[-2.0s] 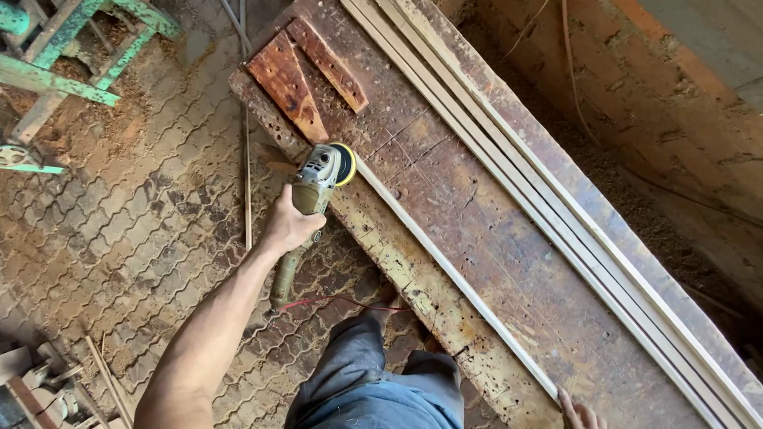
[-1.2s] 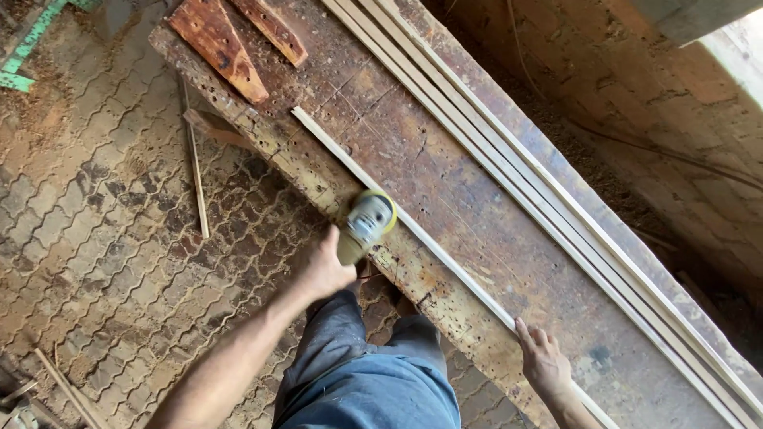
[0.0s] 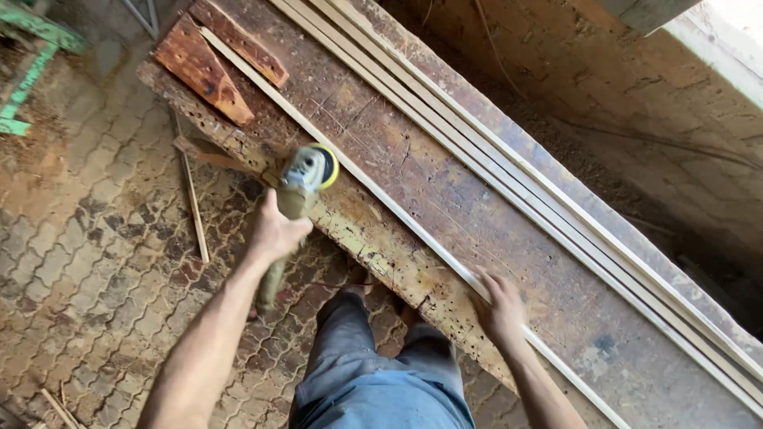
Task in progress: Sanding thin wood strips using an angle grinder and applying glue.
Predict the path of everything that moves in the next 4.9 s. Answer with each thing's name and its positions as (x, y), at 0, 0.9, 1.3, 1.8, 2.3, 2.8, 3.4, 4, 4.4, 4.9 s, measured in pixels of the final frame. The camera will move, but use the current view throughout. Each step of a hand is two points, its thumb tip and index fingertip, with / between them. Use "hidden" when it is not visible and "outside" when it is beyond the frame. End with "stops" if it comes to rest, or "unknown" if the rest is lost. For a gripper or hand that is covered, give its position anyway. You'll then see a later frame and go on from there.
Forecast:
angle grinder with yellow sanding pad: (294, 203) (452, 320) (515, 373) (442, 328) (539, 398) outside outside outside outside outside
thin wood strip: (420, 234) (425, 234) (438, 245) (421, 219) (445, 240) (505, 306) (543, 337) (513, 311) (494, 301) (534, 329)
left hand: (308, 225)/(291, 201) (446, 341)/(435, 304) (503, 388)/(500, 354) (456, 349)/(433, 322) (547, 422)/(525, 394) outside outside outside outside outside
right hand: (468, 292)/(479, 273) (581, 379)/(589, 375) (568, 372)/(574, 368) outside outside outside outside outside outside outside

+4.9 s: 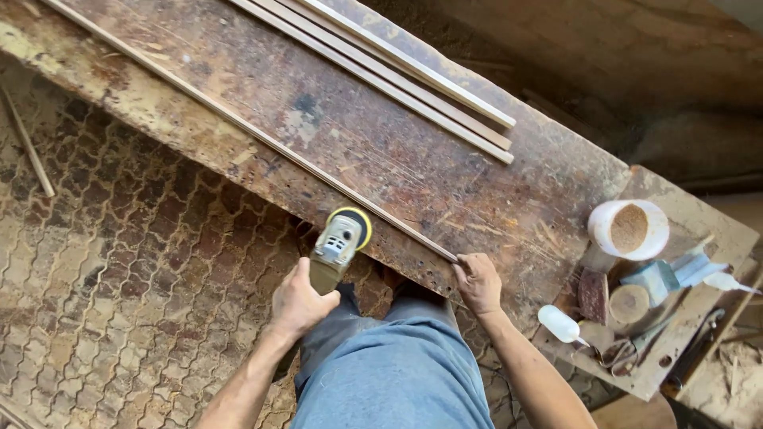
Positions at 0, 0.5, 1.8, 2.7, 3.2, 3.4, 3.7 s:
angle grinder with yellow sanding pad: (325, 271) (413, 284) (72, 91) outside outside outside outside
thin wood strip: (227, 114) (220, 122) (200, 107) hidden hidden hidden (245, 133)
left hand: (337, 295)/(316, 275) (406, 309)/(398, 280) (88, 110)/(78, 97) outside outside outside outside
right hand: (455, 268)/(458, 258) (454, 267)/(460, 260) (461, 263)/(475, 265) unknown

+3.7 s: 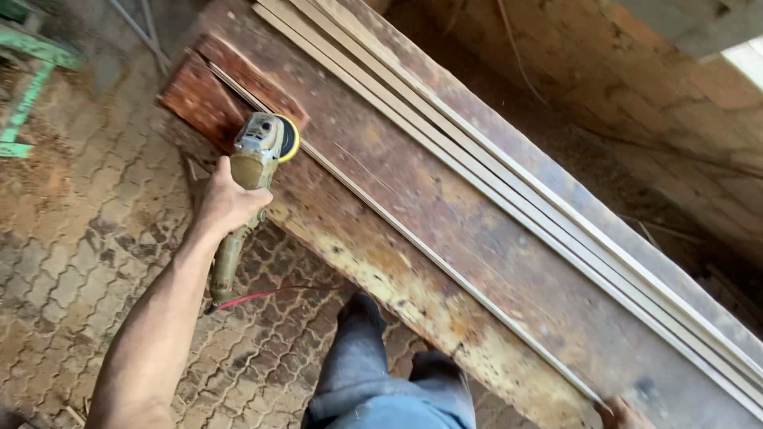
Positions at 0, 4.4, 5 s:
angle grinder with yellow sanding pad: (250, 173) (378, 421) (245, 254)
thin wood strip: (435, 257) (223, 229) (223, 229)
left hand: (262, 196)/(245, 172) outside/(380, 421) (264, 282)/(250, 258)

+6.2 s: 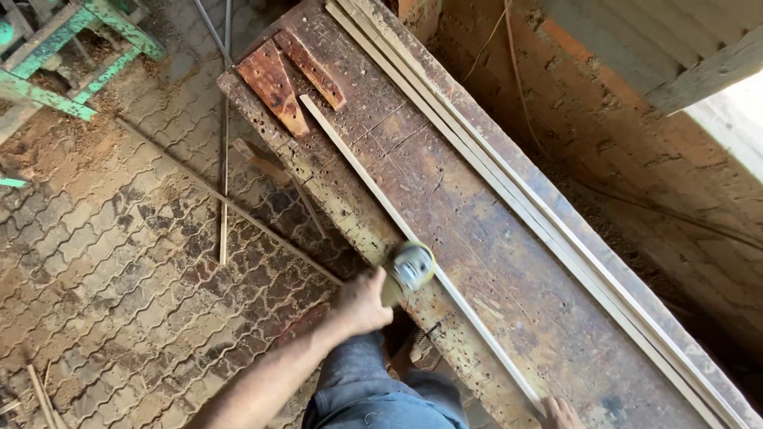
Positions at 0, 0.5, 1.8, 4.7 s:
angle grinder with yellow sanding pad: (392, 287) (413, 322) (528, 408) outside
thin wood strip: (459, 300) (456, 280) (455, 254) (561, 392)
left hand: (384, 306)/(382, 276) (405, 343)/(400, 317) outside/(514, 393) outside
right hand: (529, 407)/(543, 399) (498, 333)/(502, 332) outside outside

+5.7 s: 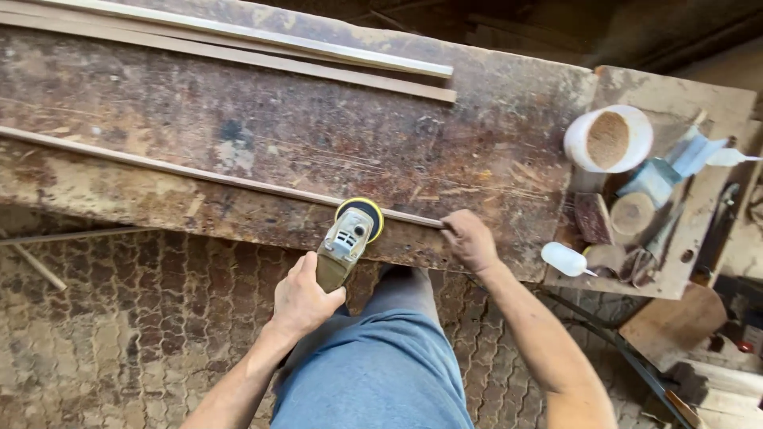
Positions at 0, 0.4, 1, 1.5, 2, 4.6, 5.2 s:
angle grinder with yellow sanding pad: (334, 269) (378, 258) (187, 228) (91, 201) (330, 252) outside (17, 183)
thin wood strip: (173, 168) (124, 157) (97, 152) (94, 149) (98, 139) (124, 145) (37, 128)
left hand: (347, 289)/(322, 265) (374, 282)/(362, 253) (198, 249)/(179, 233) (109, 221)/(89, 208) (321, 276)/(313, 248) outside (14, 202)/(7, 183)
right hand: (444, 229)/(444, 222) (431, 234)/(438, 228) (438, 238)/(449, 233) (454, 225)/(468, 227) (439, 218)/(457, 222) (274, 198)/(290, 196) (209, 162)/(220, 159)

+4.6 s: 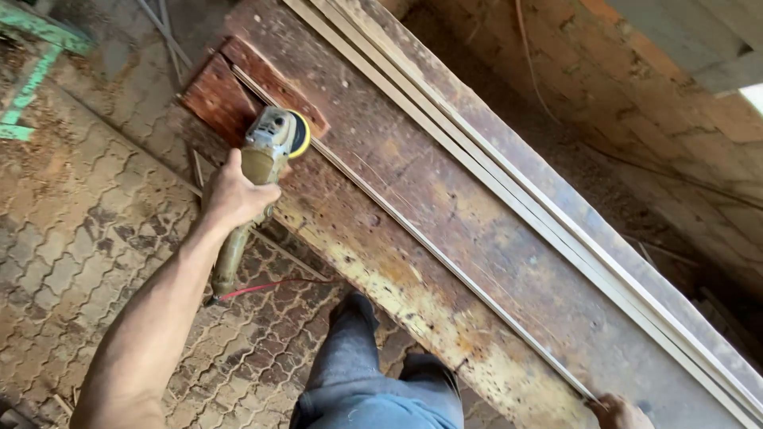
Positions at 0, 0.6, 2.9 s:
angle grinder with yellow sanding pad: (259, 167) (483, 355) outside
thin wood strip: (447, 253) (480, 279) (263, 325)
thin wood strip: (525, 216) (525, 216) (557, 219)
left hand: (278, 195)/(260, 171) (477, 374)/(469, 346) outside
right hand: (589, 411)/(596, 411) (595, 388)/(604, 391) (667, 332)/(685, 332)

